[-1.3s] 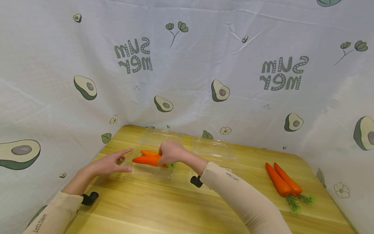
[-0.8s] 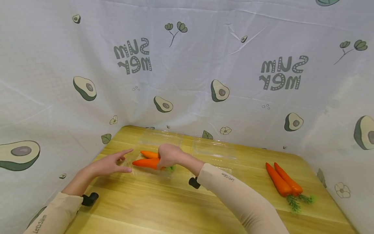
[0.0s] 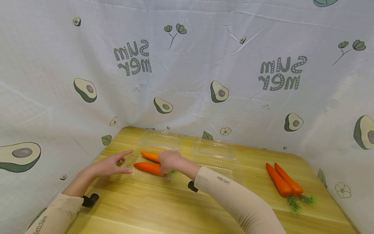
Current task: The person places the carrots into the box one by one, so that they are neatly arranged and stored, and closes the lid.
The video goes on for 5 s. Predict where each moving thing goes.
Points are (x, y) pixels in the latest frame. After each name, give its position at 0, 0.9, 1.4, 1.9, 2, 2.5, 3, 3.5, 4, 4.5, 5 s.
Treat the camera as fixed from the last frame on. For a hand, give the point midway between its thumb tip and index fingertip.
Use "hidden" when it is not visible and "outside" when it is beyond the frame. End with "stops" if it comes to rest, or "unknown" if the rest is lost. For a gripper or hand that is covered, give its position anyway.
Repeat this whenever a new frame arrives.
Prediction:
left hand: (138, 162) (140, 154) (143, 144) (145, 143) stops
right hand: (162, 166) (167, 156) (174, 149) (183, 146) (184, 145) (184, 145) (187, 146) stops

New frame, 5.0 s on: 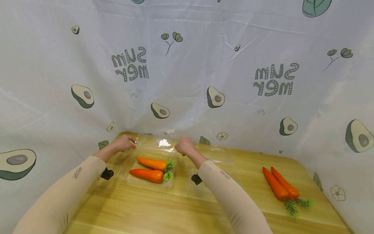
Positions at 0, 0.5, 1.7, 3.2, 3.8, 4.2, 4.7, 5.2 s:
left hand: (142, 147) (141, 145) (139, 142) (136, 146) (135, 148) (132, 151) stops
right hand: (186, 150) (186, 148) (186, 146) (182, 151) (181, 154) (181, 156) (181, 159) (181, 161)

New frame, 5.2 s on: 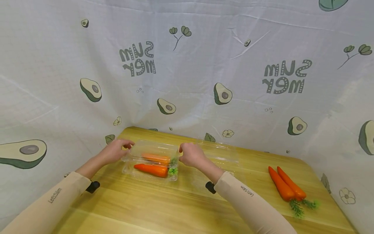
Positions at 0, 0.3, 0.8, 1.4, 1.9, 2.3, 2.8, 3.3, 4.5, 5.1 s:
orange toy carrot: (154, 170) (154, 170) (154, 170) (154, 170) (154, 170) (154, 170) (154, 170) (153, 169) (152, 163) (151, 162)
left hand: (138, 148) (138, 148) (138, 150) (135, 158) (133, 165) (130, 172) (132, 175) (133, 174) (132, 168) (131, 166)
right hand: (186, 157) (186, 158) (187, 159) (185, 159) (187, 164) (189, 172) (185, 176) (185, 176) (179, 175) (176, 175)

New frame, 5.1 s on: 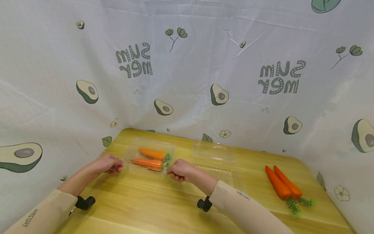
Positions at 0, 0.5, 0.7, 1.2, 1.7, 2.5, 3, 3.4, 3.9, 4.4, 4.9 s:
left hand: (128, 168) (129, 168) (129, 167) (129, 167) (129, 167) (128, 151) (150, 159) (169, 167) (186, 173) (193, 175) (197, 175)
right hand: (174, 176) (174, 175) (174, 175) (173, 175) (174, 174) (185, 170) (195, 166) (204, 167) (216, 167) (229, 168) (243, 169)

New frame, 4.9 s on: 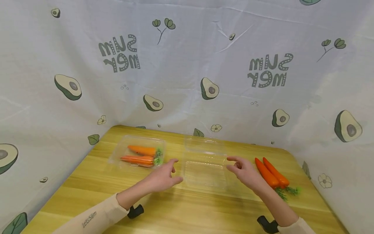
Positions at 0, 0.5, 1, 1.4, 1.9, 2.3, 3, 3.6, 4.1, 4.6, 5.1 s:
left hand: (188, 170) (190, 170) (191, 169) (192, 169) (192, 170) (194, 170) stops
right hand: (234, 164) (246, 167) (254, 169) (262, 170) (270, 170) (275, 172) (280, 175) (280, 178) (279, 182) (278, 186) (278, 187)

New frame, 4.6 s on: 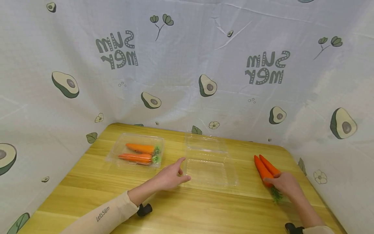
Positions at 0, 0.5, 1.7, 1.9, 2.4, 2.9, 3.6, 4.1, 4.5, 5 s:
orange toy carrot: (264, 172) (263, 173) (258, 164) (255, 162) (246, 158) (244, 154) (235, 150) (226, 152) (220, 154) (217, 154)
right hand: (275, 182) (275, 183) (269, 171) (266, 170) (258, 167) (250, 163) (241, 162) (234, 161) (230, 161) (226, 162)

